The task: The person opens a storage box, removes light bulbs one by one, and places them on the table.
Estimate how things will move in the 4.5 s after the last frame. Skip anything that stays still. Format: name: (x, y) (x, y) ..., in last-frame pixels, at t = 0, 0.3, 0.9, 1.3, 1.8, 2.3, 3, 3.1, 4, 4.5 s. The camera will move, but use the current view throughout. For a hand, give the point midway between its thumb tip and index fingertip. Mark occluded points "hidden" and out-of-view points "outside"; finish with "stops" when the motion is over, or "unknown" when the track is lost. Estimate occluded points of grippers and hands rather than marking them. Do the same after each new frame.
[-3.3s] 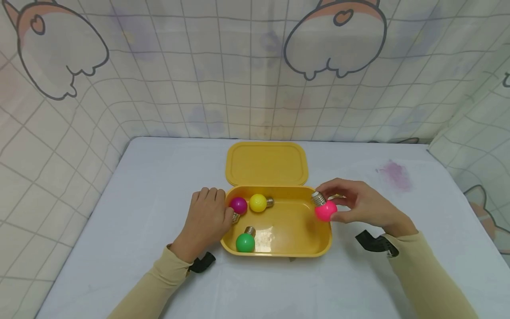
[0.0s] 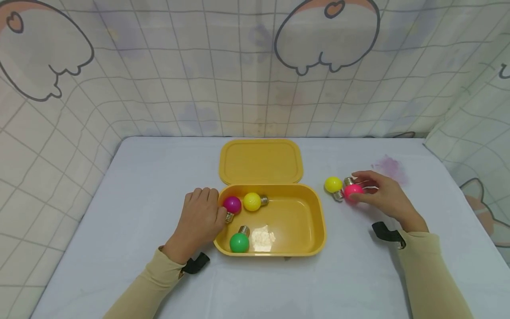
yellow light bulb: (254, 201) (254, 201) (254, 201) (254, 201) (254, 201) (254, 201) (253, 202) (253, 202) (253, 206) (253, 213)
right hand: (346, 185) (345, 186) (353, 179) (334, 177) (291, 191) (264, 197) (251, 202) (251, 203) (252, 209) (251, 212)

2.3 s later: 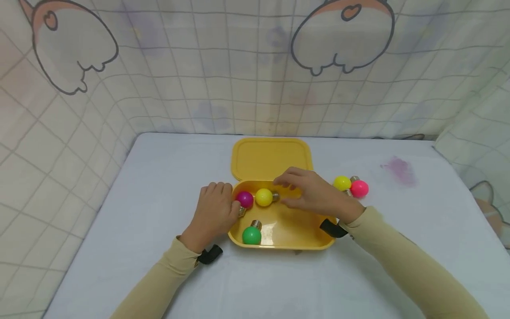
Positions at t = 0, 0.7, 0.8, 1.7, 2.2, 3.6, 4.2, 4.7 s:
yellow light bulb: (266, 198) (265, 198) (265, 198) (265, 201) (264, 208) (297, 200) (324, 185) (349, 173)
right hand: (277, 193) (264, 198) (264, 199) (264, 204) (263, 207) (297, 198) (323, 185) (347, 175)

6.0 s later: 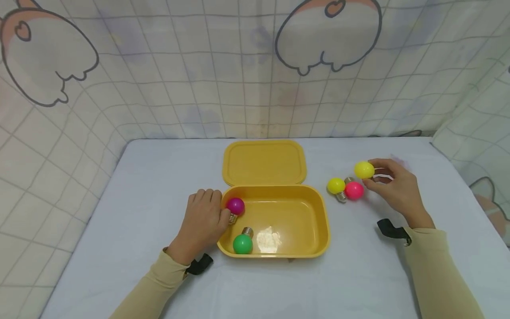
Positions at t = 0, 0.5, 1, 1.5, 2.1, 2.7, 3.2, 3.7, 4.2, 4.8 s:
right hand: (361, 172) (360, 177) (361, 176) (368, 166) (314, 178) (267, 212) (248, 227) (241, 232) (241, 239) (239, 241)

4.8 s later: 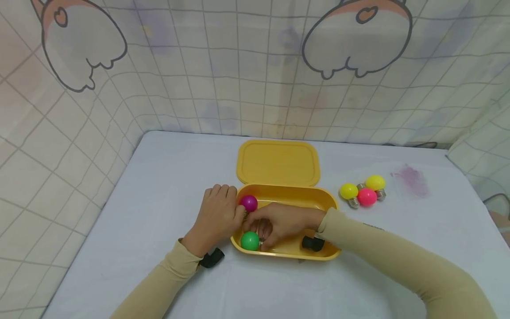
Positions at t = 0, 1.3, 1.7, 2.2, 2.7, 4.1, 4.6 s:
green light bulb: (252, 241) (299, 204) (331, 188) (374, 175) (397, 178) (397, 189) (397, 192)
right hand: (252, 238) (299, 204) (330, 189) (368, 176) (389, 177) (390, 191) (391, 191)

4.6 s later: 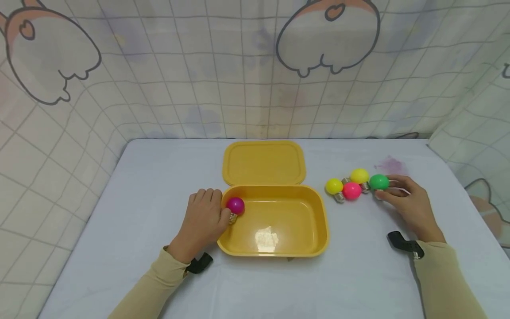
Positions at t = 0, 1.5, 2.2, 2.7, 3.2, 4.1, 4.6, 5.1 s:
right hand: (375, 184) (365, 161) (320, 173) (304, 179) (291, 184) (268, 195) (255, 198) (245, 203)

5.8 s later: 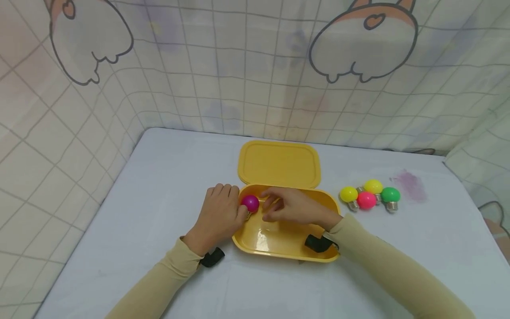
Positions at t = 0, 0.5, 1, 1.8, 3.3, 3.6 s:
purple light bulb: (250, 205) (250, 209) (250, 214) (251, 215) (260, 213) (266, 211)
right hand: (261, 206) (256, 211) (252, 215) (251, 215) (263, 212) (269, 210)

